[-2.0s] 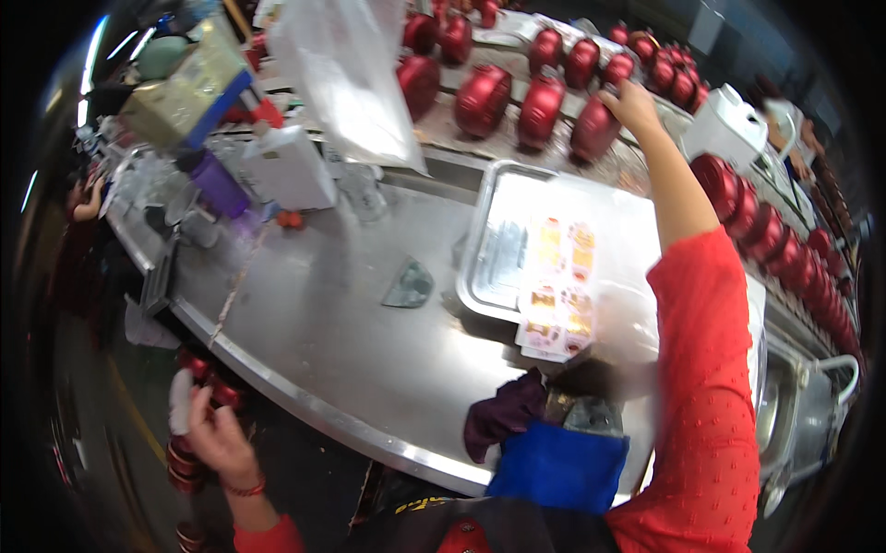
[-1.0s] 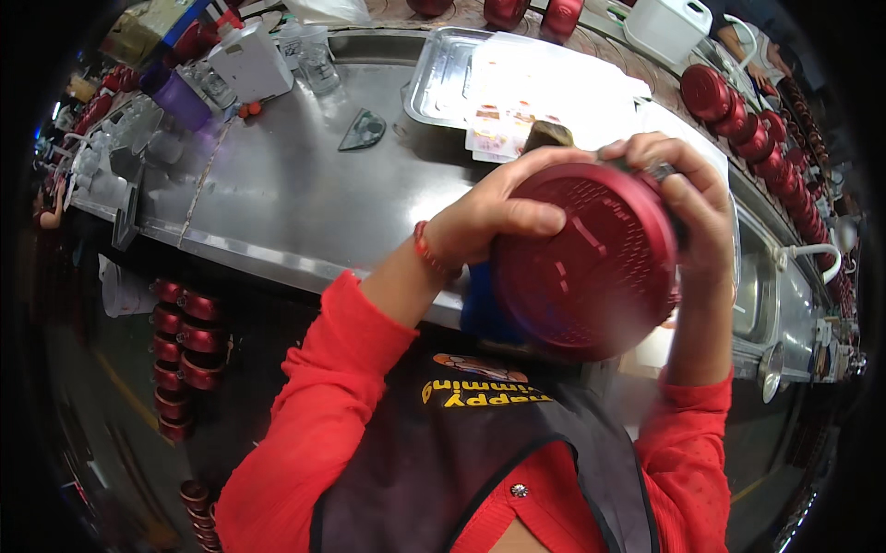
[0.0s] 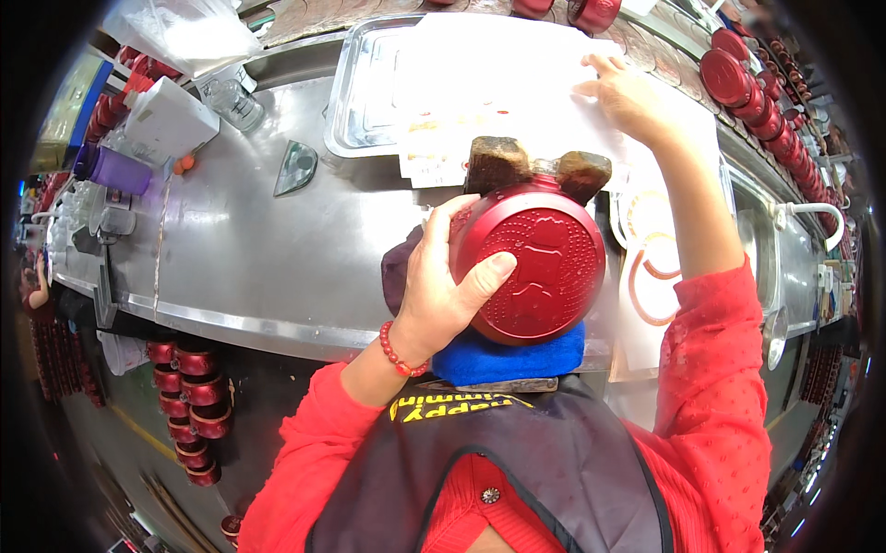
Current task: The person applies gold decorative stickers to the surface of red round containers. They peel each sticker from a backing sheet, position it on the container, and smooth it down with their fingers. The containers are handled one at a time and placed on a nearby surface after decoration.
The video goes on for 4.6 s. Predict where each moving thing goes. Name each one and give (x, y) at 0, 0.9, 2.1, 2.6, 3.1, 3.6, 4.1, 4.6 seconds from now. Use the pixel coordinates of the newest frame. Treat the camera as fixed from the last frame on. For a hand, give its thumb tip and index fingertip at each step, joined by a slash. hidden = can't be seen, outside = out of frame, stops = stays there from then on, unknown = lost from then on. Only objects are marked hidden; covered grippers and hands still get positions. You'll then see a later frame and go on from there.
gold character sticker: hidden hidden (545, 281) (537, 277) (533, 275) (530, 274) (532, 267) (532, 267)
left hand: (511, 261)/(478, 201) (507, 252)/(473, 196) (525, 291)/(449, 191) (526, 291)/(467, 198) (529, 293)/(468, 200) (527, 292)/(469, 197) (533, 296)/(466, 202) (538, 300)/(466, 204)
right hand: (589, 94)/(566, 86) (593, 91)/(598, 87) (566, 228)/(570, 223) (539, 217)/(550, 204) (529, 217)/(549, 206) (527, 215)/(549, 201) (581, 188)/(586, 181) (550, 290)/(598, 213)

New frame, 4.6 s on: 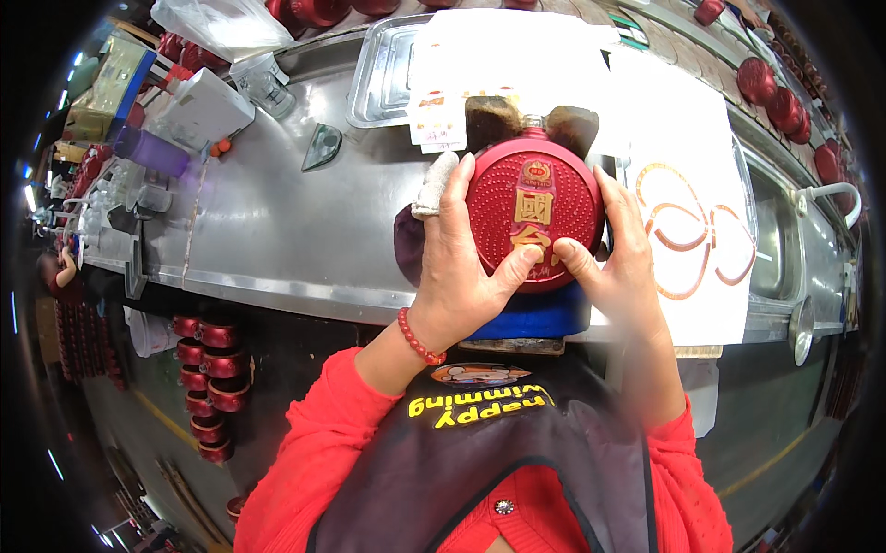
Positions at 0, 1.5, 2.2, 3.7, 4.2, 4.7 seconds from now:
left hand: (539, 252)/(463, 156) (534, 165)/(496, 137) (528, 241)/(473, 146) (524, 157)/(487, 140) (522, 235)/(460, 151) (527, 248)/(459, 150)
right hand: (551, 245)/(597, 172) (551, 245)/(598, 169) (550, 252)/(601, 173) (543, 258)/(601, 173) (543, 252)/(602, 175) (619, 230)/(636, 172)

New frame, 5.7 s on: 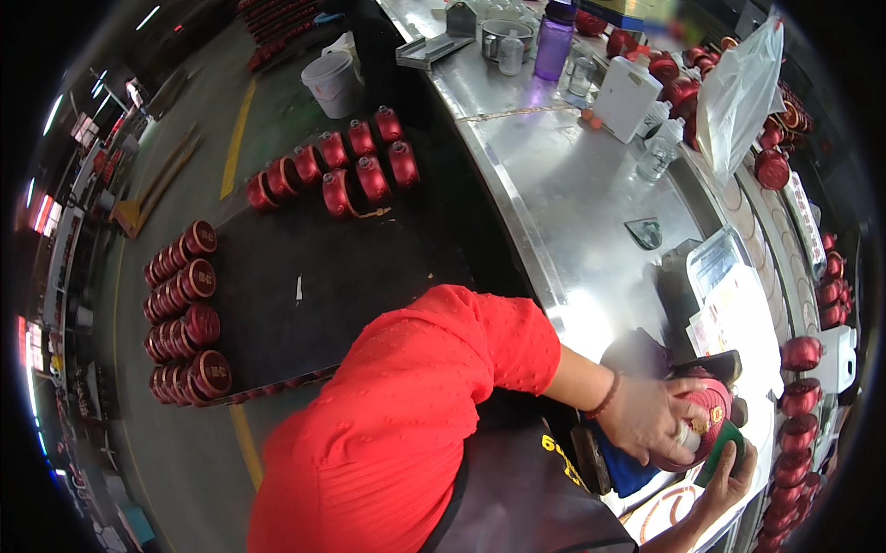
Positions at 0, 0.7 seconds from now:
left hand: (644, 468)/(689, 460) (630, 449)/(691, 399)

